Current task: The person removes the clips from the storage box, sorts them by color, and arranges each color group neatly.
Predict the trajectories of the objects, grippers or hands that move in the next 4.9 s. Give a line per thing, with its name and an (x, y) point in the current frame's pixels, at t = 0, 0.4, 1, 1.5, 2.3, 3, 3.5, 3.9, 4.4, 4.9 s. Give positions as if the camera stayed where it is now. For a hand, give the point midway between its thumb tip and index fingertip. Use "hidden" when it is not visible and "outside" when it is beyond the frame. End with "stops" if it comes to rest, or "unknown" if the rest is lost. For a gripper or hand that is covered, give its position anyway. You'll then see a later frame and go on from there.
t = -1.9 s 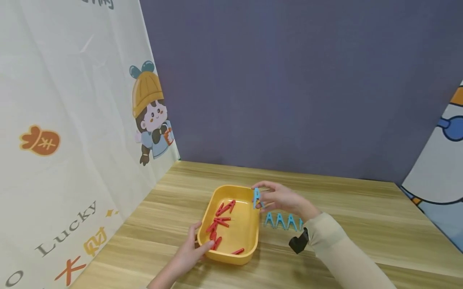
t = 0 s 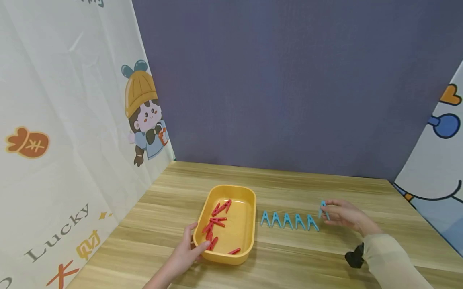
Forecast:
blue clip: (323, 210) (326, 215) (325, 222) stops
right hand: (325, 208) (328, 214) (328, 223) (329, 224) (313, 201) (270, 199) (247, 211) (236, 224) (225, 235) (221, 248)

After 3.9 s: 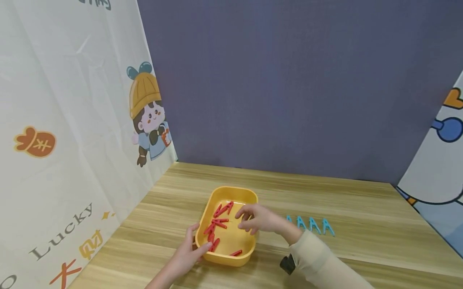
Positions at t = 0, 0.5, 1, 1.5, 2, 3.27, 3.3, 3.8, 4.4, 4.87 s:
red clip: (237, 253) (237, 253) (237, 253) (237, 253) (237, 252) (252, 223) (253, 223) (267, 221) (272, 230) (269, 238)
right hand: (238, 225) (228, 237) (223, 249) (224, 257) (226, 257) (251, 219) (253, 218) (267, 216) (273, 225) (270, 232)

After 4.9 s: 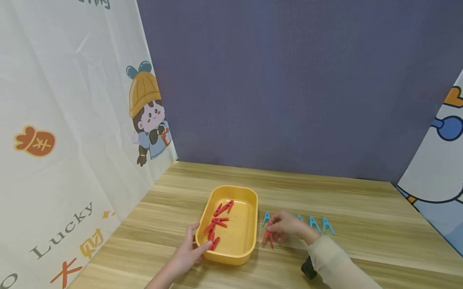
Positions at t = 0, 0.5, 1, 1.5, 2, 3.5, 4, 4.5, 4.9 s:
red clip: (216, 243) (216, 243) (216, 243) (216, 243) (216, 243) (215, 241) (215, 240) (217, 236) (223, 231)
right hand: (270, 231) (269, 234) (269, 234) (258, 218) (226, 224) (213, 249) (215, 248) (222, 238) (227, 230)

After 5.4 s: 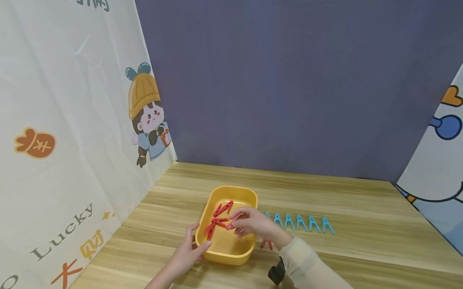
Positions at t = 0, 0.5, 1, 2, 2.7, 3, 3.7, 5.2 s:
red clip: (234, 223) (257, 221) (273, 224) (281, 238) (275, 240) stops
right hand: (232, 223) (253, 219) (270, 222) (281, 235) (281, 232) (278, 216) (244, 201) (206, 224)

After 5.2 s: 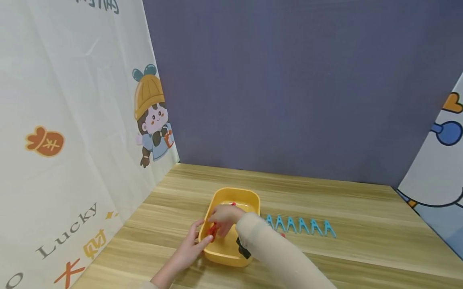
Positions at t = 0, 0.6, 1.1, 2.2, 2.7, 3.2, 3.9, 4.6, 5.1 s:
red clip: (213, 230) (213, 230) (213, 227) (214, 208) (225, 197) (246, 197) (276, 197) (296, 214) (298, 229)
right hand: (209, 225) (208, 230) (208, 229) (212, 207) (223, 195) (244, 192) (276, 194) (296, 211) (297, 226)

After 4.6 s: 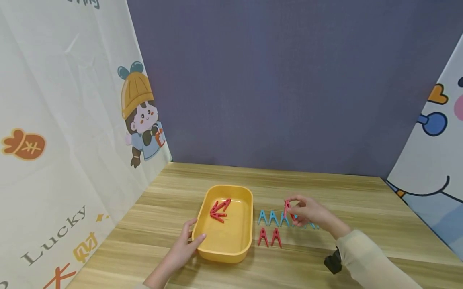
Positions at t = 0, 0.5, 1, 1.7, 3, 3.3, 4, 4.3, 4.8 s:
red clip: (288, 210) (290, 224) (288, 235) stops
right hand: (289, 206) (290, 221) (288, 231) (287, 234) (267, 192) (254, 189) (221, 193) (215, 203) (212, 211)

